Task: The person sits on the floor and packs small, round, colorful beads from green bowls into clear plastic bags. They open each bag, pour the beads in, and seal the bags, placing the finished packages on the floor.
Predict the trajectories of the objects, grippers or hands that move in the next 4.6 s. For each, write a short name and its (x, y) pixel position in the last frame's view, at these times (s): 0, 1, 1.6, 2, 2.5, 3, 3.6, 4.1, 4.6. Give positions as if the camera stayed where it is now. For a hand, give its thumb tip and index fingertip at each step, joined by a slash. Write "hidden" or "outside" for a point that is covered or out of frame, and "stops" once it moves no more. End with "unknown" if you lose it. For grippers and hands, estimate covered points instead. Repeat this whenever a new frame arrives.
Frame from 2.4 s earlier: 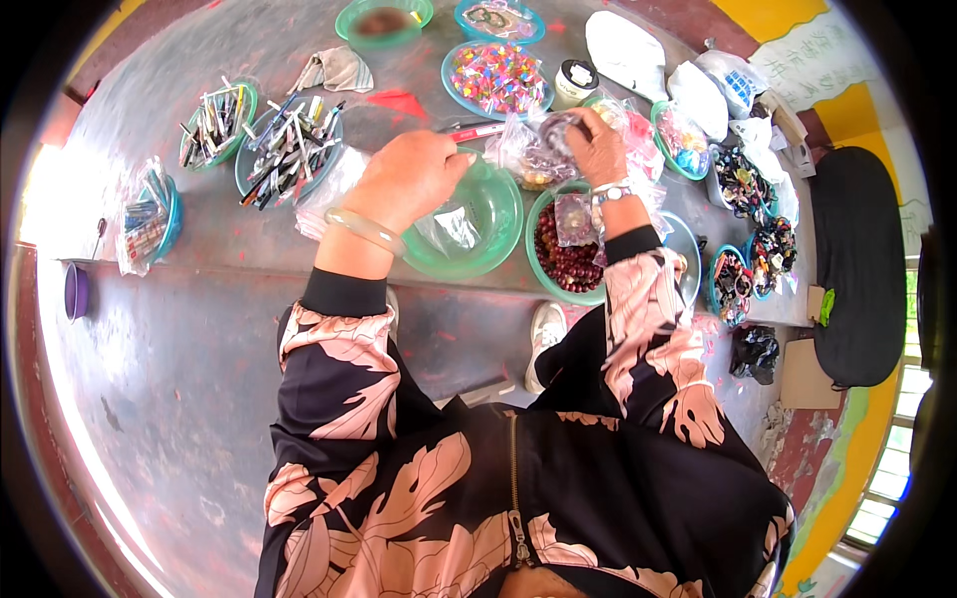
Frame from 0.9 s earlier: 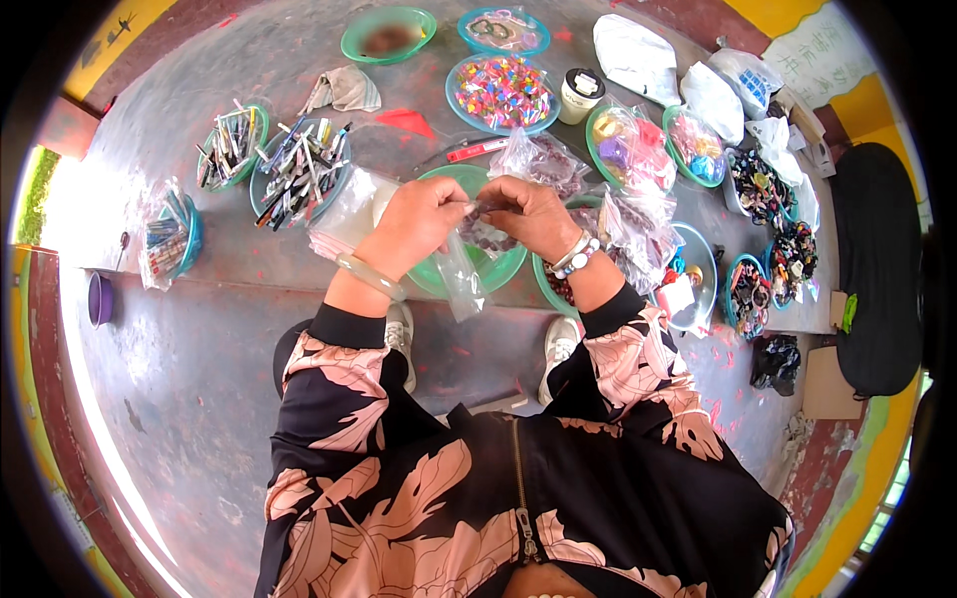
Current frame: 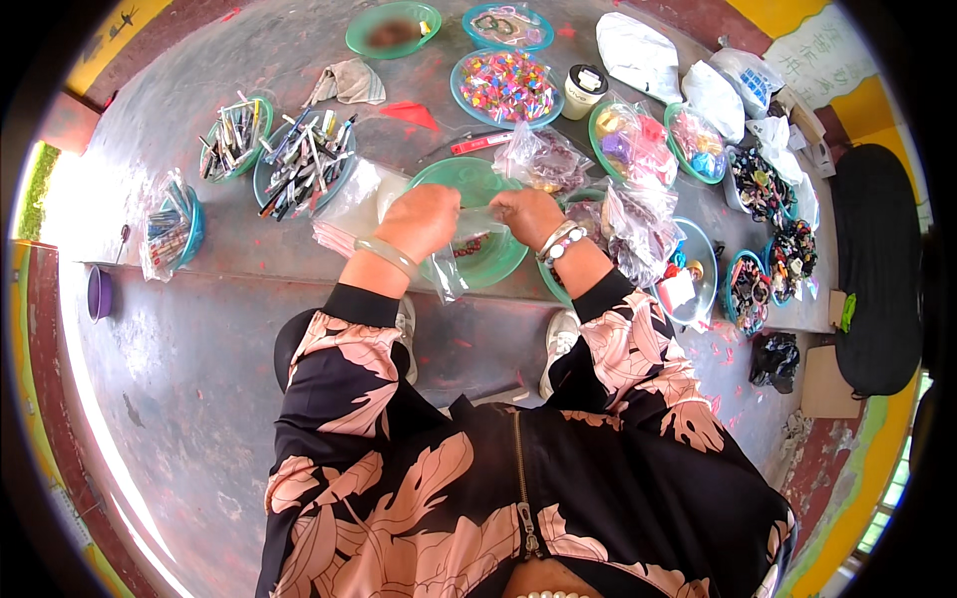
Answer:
clear zip bag: (444, 272) (471, 218) (477, 222) (475, 222) (480, 205) (480, 206) (439, 243) (437, 275) (432, 263)
clear zip bag: (476, 230) (481, 211) (481, 219) (482, 219) (483, 203) (483, 205) (439, 243) (437, 275) (432, 263)
clear zip bag: hidden hidden hidden hidden (546, 155) (540, 156) (481, 221) (471, 239) (476, 224)
dark red bead bracelet: hidden hidden hidden hidden (554, 160) (551, 161) (481, 220) (469, 242) (469, 246)
left hand: (450, 210)/(449, 211) (471, 199)/(469, 201) (473, 211)/(464, 197) (468, 193)/(456, 190) (466, 178)/(466, 172) (467, 178)/(465, 176) (444, 188)/(436, 186) (440, 215)/(442, 210) (428, 198)/(428, 196)
right hand: (498, 213)/(494, 210) (498, 192)/(495, 199) (502, 217)/(494, 217) (503, 209)/(498, 210) (578, 161)/(592, 170) (563, 151)/(565, 153) (494, 202)/(495, 195) (476, 212)/(464, 206) (505, 192)/(501, 187)

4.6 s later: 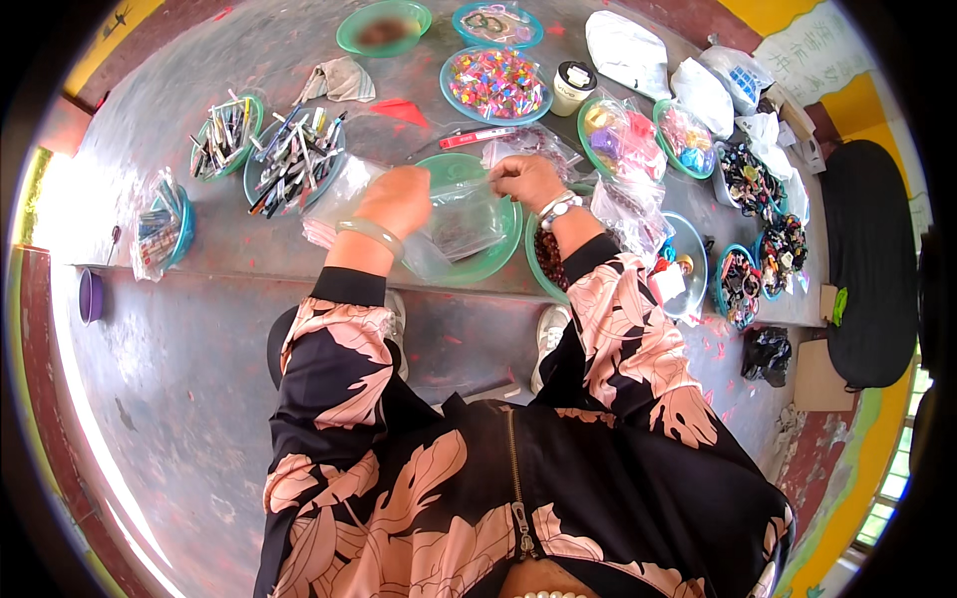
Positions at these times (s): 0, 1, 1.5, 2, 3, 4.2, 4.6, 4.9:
clear zip bag: (423, 257) (429, 257) (420, 263) (489, 211) (480, 208) (368, 172) (351, 205) (353, 210)
clear zip bag: (423, 257) (429, 257) (420, 263) (489, 211) (480, 208) (368, 172) (351, 205) (353, 210)
clear zip bag: (467, 218) (497, 152) (505, 170) (530, 157) (488, 201) (362, 170) (345, 202) (347, 207)
dark red bead bracelet: (461, 239) (440, 233) stops
left hand: (419, 192)/(418, 191) (454, 185)/(448, 184) (454, 191)/(439, 192) (477, 182)/(481, 180) (472, 174)/(462, 145) (324, 185)/(327, 186) (330, 225)/(325, 230) (330, 230)/(326, 235)
right hand: (496, 186)/(491, 182) (564, 112)/(555, 118) (548, 147)/(546, 148) (554, 142)/(551, 148) (505, 185)/(498, 191) (417, 145)/(421, 152) (385, 169)/(388, 170) (385, 168)/(388, 169)

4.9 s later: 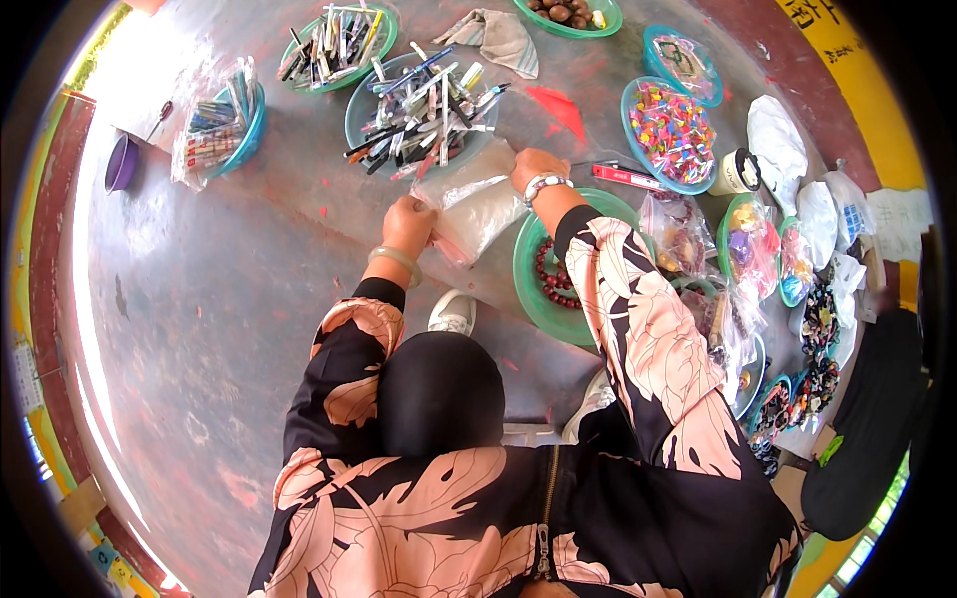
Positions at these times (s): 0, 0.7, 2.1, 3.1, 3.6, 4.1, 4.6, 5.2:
clear zip bag: (473, 202) (473, 203) (504, 202) stops
clear zip bag: hidden (675, 229) (668, 224) (618, 332) (626, 277) (640, 284) (638, 280) (647, 274)
clear zip bag: hidden hidden hidden (680, 234) (680, 234) (680, 234) (680, 234) (660, 224)
dark red bead bracelet: hidden hidden (684, 239) (610, 338) (611, 299) stops
yellow bead bracelet: hidden hidden (690, 258) (690, 258) (690, 258) (690, 258) (690, 258) (652, 237)
left hand: (434, 212)/(426, 214) (466, 226)/(467, 198) (462, 252)/(458, 210) (613, 278)/(642, 244) (606, 245)/(605, 245) (629, 257)/(617, 252) (634, 226)/(625, 227) (636, 221)/(621, 218)
right hand: (522, 166)/(521, 166) (472, 215)/(480, 165) (677, 244)/(690, 253) (622, 303)/(622, 286) (637, 266)/(630, 251) (656, 273)/(653, 259) (677, 263)/(665, 262) (659, 251)/(658, 236)

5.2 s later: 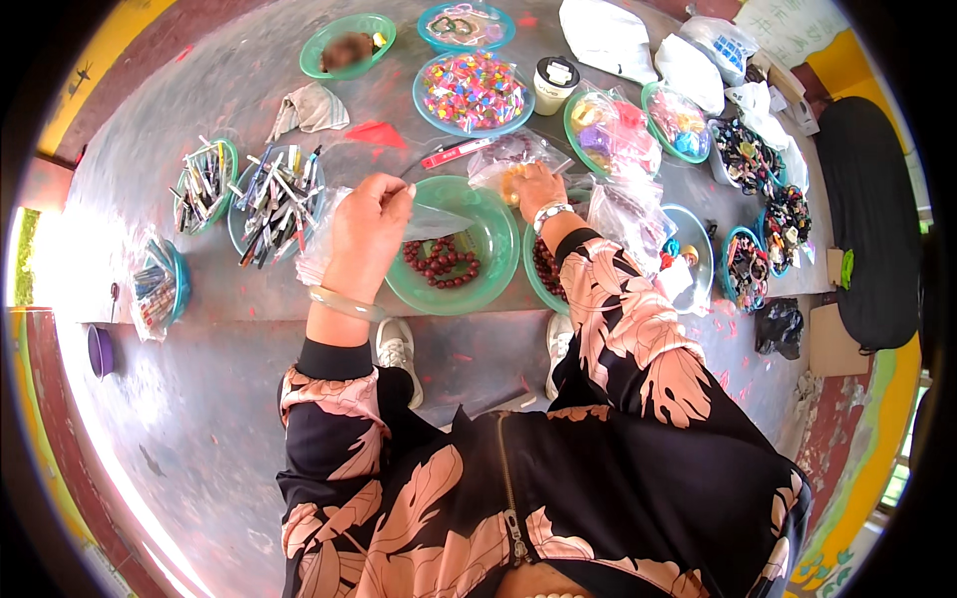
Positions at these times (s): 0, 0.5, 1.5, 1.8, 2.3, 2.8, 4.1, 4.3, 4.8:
clear zip bag: (431, 223) (453, 249) (425, 317) (411, 314) (421, 323) (409, 289) (410, 304) (413, 311) (436, 288)
clear zip bag: (511, 169) (490, 157) (469, 194) (467, 218) (453, 271) (437, 221) (471, 206) (469, 219) (475, 203)
yellow bead bracelet: (511, 184) (515, 161) (512, 190) (501, 215) (444, 283) (442, 268) stops
left hand: (411, 189)/(406, 194) (430, 196)/(424, 199) (423, 203)/(428, 218) (418, 232)/(412, 241) (442, 252)/(433, 242) (420, 204)/(401, 214) (436, 223)/(426, 225) (441, 232)/(428, 230) (437, 204)/(430, 216)
right hand: (523, 191)/(518, 180) (535, 132)/(519, 132) (532, 148)/(525, 162) (500, 174)/(499, 186) (447, 247)/(442, 241) (461, 203)/(458, 199) (506, 186)/(492, 168) (492, 195)/(484, 182) (514, 166)/(510, 164)

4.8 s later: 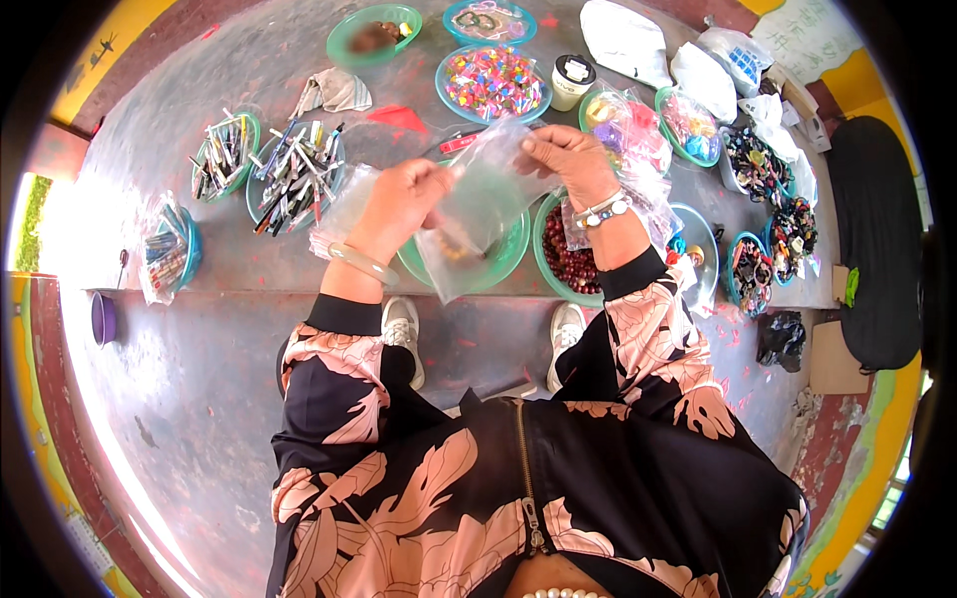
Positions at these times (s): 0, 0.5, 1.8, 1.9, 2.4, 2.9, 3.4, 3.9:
clear zip bag: (446, 257) (487, 204) (483, 223) (482, 223) (451, 222) (436, 210) (459, 209) (463, 248)
clear zip bag: (487, 179) (508, 146) (486, 218) (485, 220) (451, 222) (436, 210) (459, 209) (463, 248)
left hand: (453, 176)/(445, 188) (471, 200)/(469, 179) (471, 197)/(468, 177) (470, 196)/(467, 183) (442, 195)/(431, 194) (423, 180)/(422, 183) (419, 144)/(429, 178) (454, 164)/(452, 192)
right hand: (527, 146)/(523, 145) (536, 140)/(529, 133) (496, 194)/(483, 191) (496, 194)/(483, 190) (473, 209)/(473, 205) (497, 180)/(492, 181) (562, 154)/(575, 147) (576, 112)/(565, 112)

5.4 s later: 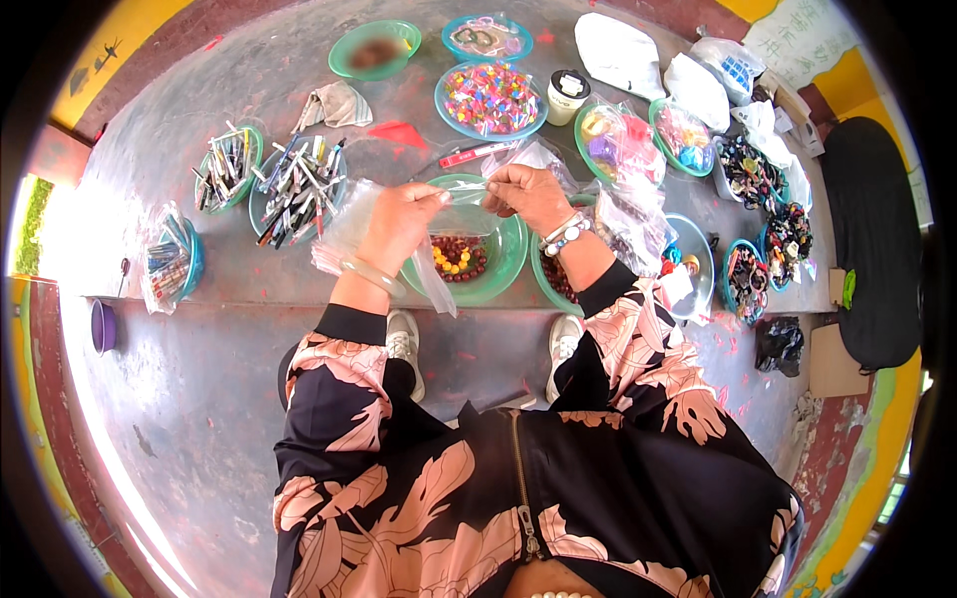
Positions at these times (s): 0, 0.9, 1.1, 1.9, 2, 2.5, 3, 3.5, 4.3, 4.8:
clear zip bag: (434, 280) (446, 268) (459, 235) (458, 236) (460, 235) (479, 208) (482, 174) (465, 184) (342, 306) (352, 273)
clear zip bag: (434, 280) (446, 268) (459, 235) (458, 236) (460, 235) (479, 208) (482, 174) (465, 184) (342, 306) (352, 273)
clear zip bag: (465, 209) (472, 215) (471, 207) (464, 227) (466, 226) (479, 194) (483, 173) (466, 184) (344, 303) (355, 271)
left hand: (444, 197)/(446, 202) (452, 180)/(453, 199) (429, 159)/(442, 176) (416, 154)/(445, 177) (418, 154)/(446, 175) (460, 226)/(455, 187) (388, 157)/(419, 154) (414, 177)/(418, 165) (301, 351)/(292, 319) (318, 318)/(320, 311)
right hand: (490, 185)/(488, 190) (496, 202)/(490, 194) (502, 187)/(497, 189) (485, 214)/(481, 209) (487, 211)/(483, 205) (511, 183)/(504, 179) (549, 149)/(544, 143) (529, 158)/(522, 149) (402, 278)/(388, 262) (408, 246)/(403, 241)

